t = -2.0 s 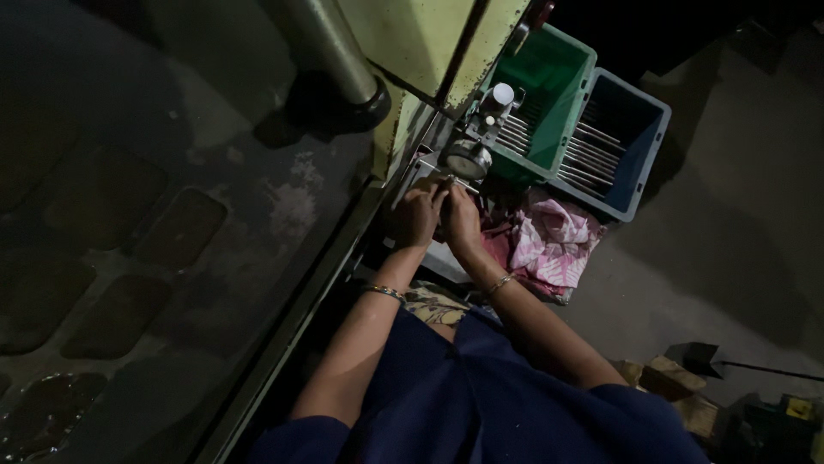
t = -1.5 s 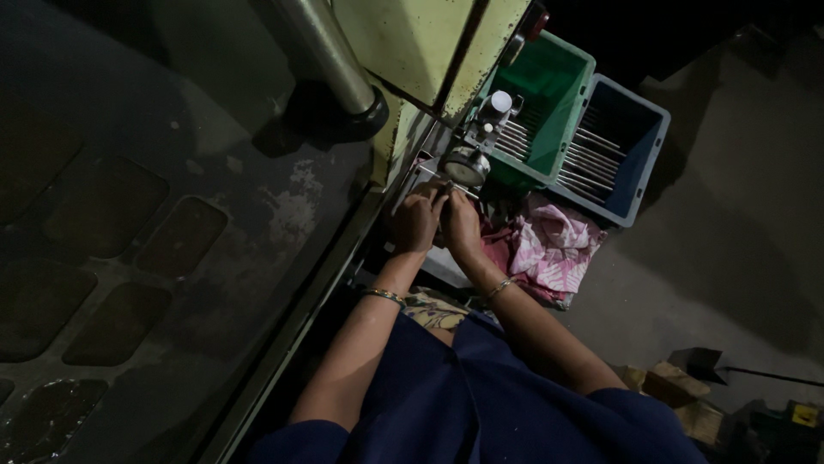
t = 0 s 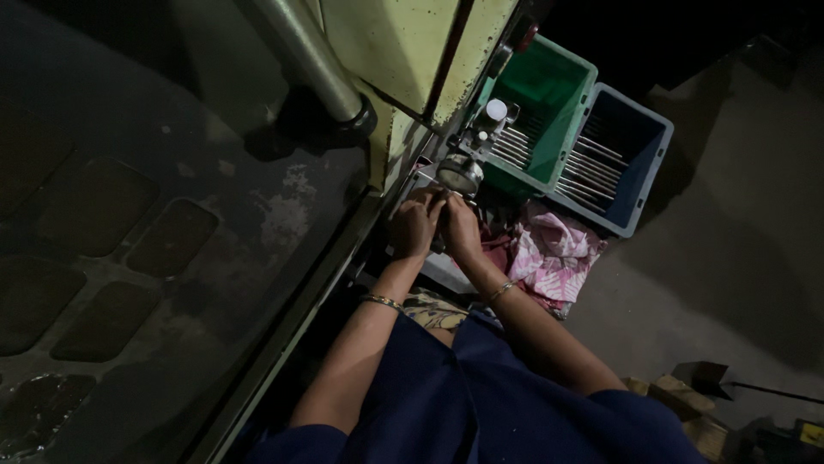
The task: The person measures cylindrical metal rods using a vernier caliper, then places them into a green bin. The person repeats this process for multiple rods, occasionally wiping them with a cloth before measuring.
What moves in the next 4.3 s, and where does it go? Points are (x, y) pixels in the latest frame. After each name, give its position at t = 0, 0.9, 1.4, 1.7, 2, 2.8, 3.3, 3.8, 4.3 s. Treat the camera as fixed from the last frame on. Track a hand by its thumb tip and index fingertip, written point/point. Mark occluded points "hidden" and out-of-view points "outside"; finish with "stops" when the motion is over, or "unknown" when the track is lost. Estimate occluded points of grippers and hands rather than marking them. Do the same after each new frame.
shiny cylindrical metal rod: (443, 192) (443, 193) (449, 197) (473, 192) (537, 168) (499, 138) hidden hidden hidden
left hand: (443, 200)/(433, 200) (442, 200)/(430, 198) (441, 200)/(426, 198) (474, 201)/(465, 191) (524, 180)/(530, 166) (503, 140)/(496, 126) (513, 143)/(511, 130) (587, 175)/(591, 171) (555, 194)/(558, 191)
right hand: (443, 209)/(439, 192) (442, 209)/(438, 196) (442, 208)/(442, 209) (469, 208)/(469, 195) (523, 187)/(532, 172) (510, 140)/(508, 141) (587, 114)/(586, 104) (570, 210)/(570, 204) (561, 213)/(560, 215)

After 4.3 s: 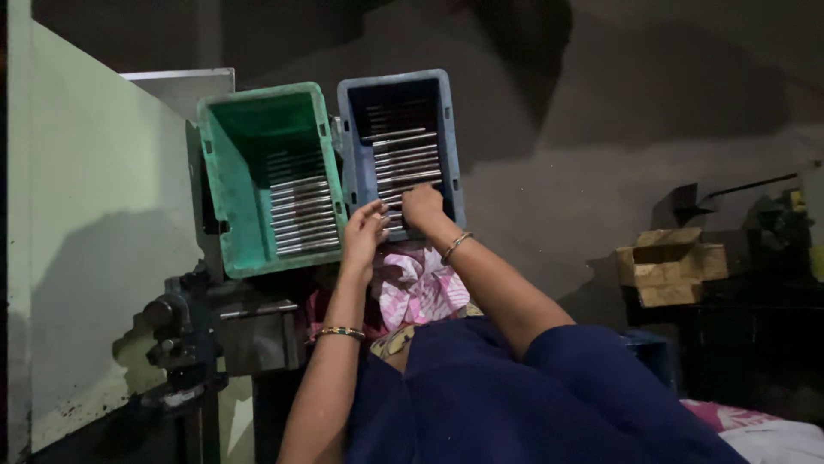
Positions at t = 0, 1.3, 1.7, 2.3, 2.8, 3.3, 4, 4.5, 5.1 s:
dull cylindrical metal rod: (404, 200) (253, 333) (214, 375) (180, 434) (165, 455) outside outside (162, 456) (171, 458)
left hand: (376, 214)/(380, 203) (275, 333)/(284, 315) (213, 397)/(216, 377) outside/(156, 454) outside outside outside outside outside
right hand: (410, 203)/(412, 202) (257, 339)/(251, 330) (221, 402)/(198, 391) (189, 439)/(160, 431) (159, 432)/(159, 421) (139, 447)/(143, 447) (149, 436)/(157, 433) (152, 438)/(158, 436) (163, 427)/(172, 428)

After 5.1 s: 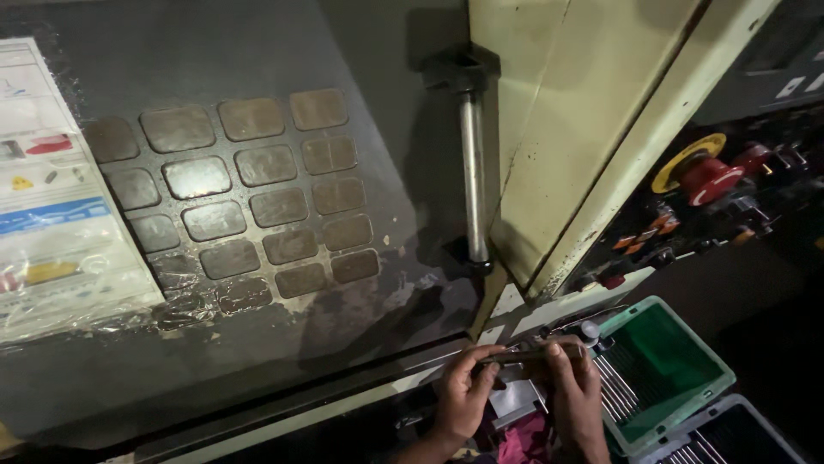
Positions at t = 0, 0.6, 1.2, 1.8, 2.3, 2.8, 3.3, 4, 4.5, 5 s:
dull cylindrical metal rod: (529, 356) (511, 367) (479, 364) (504, 363) (534, 368) (538, 368) (535, 371) (538, 371) (528, 366) (531, 370)
left hand: (496, 365)/(500, 349) (480, 371)/(490, 363) (448, 371)/(460, 365) (467, 374)/(474, 361) (503, 380)/(513, 365) (504, 379)/(514, 363) (502, 380)/(513, 367) (501, 380)/(510, 366) (488, 367)/(494, 353) (489, 369)/(497, 354)
right hand: (556, 347)/(543, 350) (536, 363)/(524, 363) (497, 360)/(492, 359) (522, 354)/(512, 359) (548, 359)/(540, 358) (549, 362)/(540, 364) (546, 363)/(536, 367) (545, 367)/(537, 368) (544, 366)/(532, 360) (543, 368)/(533, 361)

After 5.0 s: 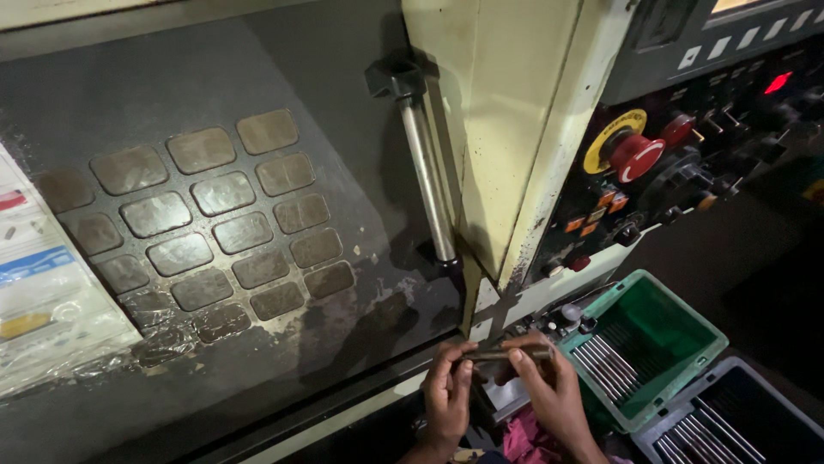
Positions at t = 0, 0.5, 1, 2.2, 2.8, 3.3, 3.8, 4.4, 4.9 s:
dull cylindrical metal rod: (506, 356) (512, 361) (518, 364) (538, 364) (548, 367) (531, 363) (521, 359) stops
left hand: (467, 361)/(473, 346) (475, 361)/(483, 349) (478, 365)/(489, 352) (499, 365)/(508, 352) (508, 368)/(518, 357) (494, 365)/(504, 353) (483, 367)/(496, 351) stops
right hand: (516, 352)/(508, 348) (522, 355)/(519, 360) (523, 358)/(521, 363) (547, 363)/(539, 359) (554, 367)/(546, 362) (538, 361)/(530, 357) (529, 357)/(522, 354) stops

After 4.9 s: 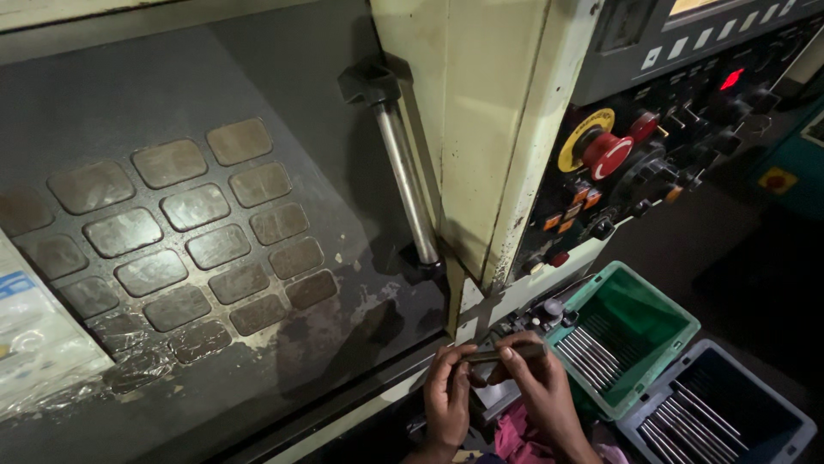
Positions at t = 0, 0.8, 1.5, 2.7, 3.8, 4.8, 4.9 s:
dull cylindrical metal rod: (502, 354) (502, 353) (502, 353) (500, 353) (507, 354) (534, 360) (532, 360)
left hand: (464, 362)/(475, 348) (462, 362)/(474, 347) (464, 362)/(475, 347) (462, 363)/(472, 349) (469, 362)/(479, 348) (494, 362)/(505, 352) (493, 362)/(504, 352)
right hand: (508, 349)/(500, 350) (507, 349)/(499, 349) (507, 349)/(498, 348) (506, 349)/(497, 348) (515, 352)/(506, 349) (540, 359)/(531, 353) (538, 360)/(530, 354)

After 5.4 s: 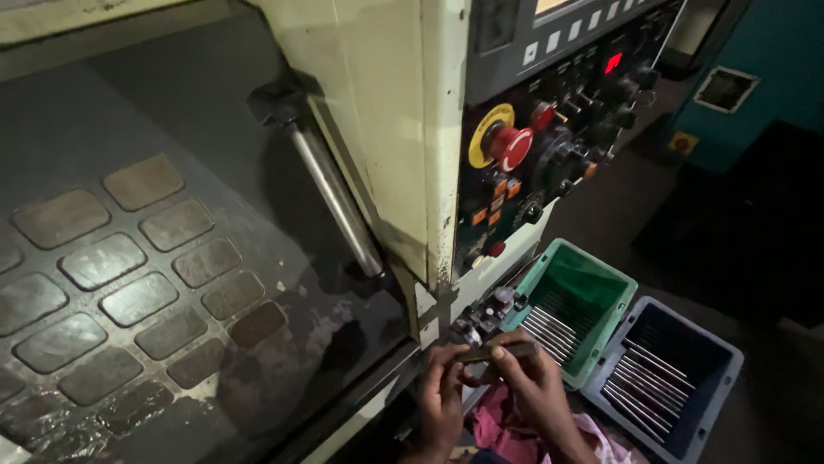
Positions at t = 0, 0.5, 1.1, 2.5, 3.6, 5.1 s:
dull cylindrical metal rod: (493, 353) (493, 354) (495, 355) (496, 355) (498, 357) (389, 270)
left hand: (459, 362)/(467, 350) (457, 365)/(468, 352) (456, 366)/(467, 352) (460, 366)/(470, 352) (461, 367)/(472, 355) (348, 267)/(341, 272)
right hand: (499, 352)/(491, 349) (498, 353)/(490, 350) (498, 353)/(490, 352) (501, 352)/(490, 351) (501, 354)/(493, 351) (376, 272)/(380, 289)

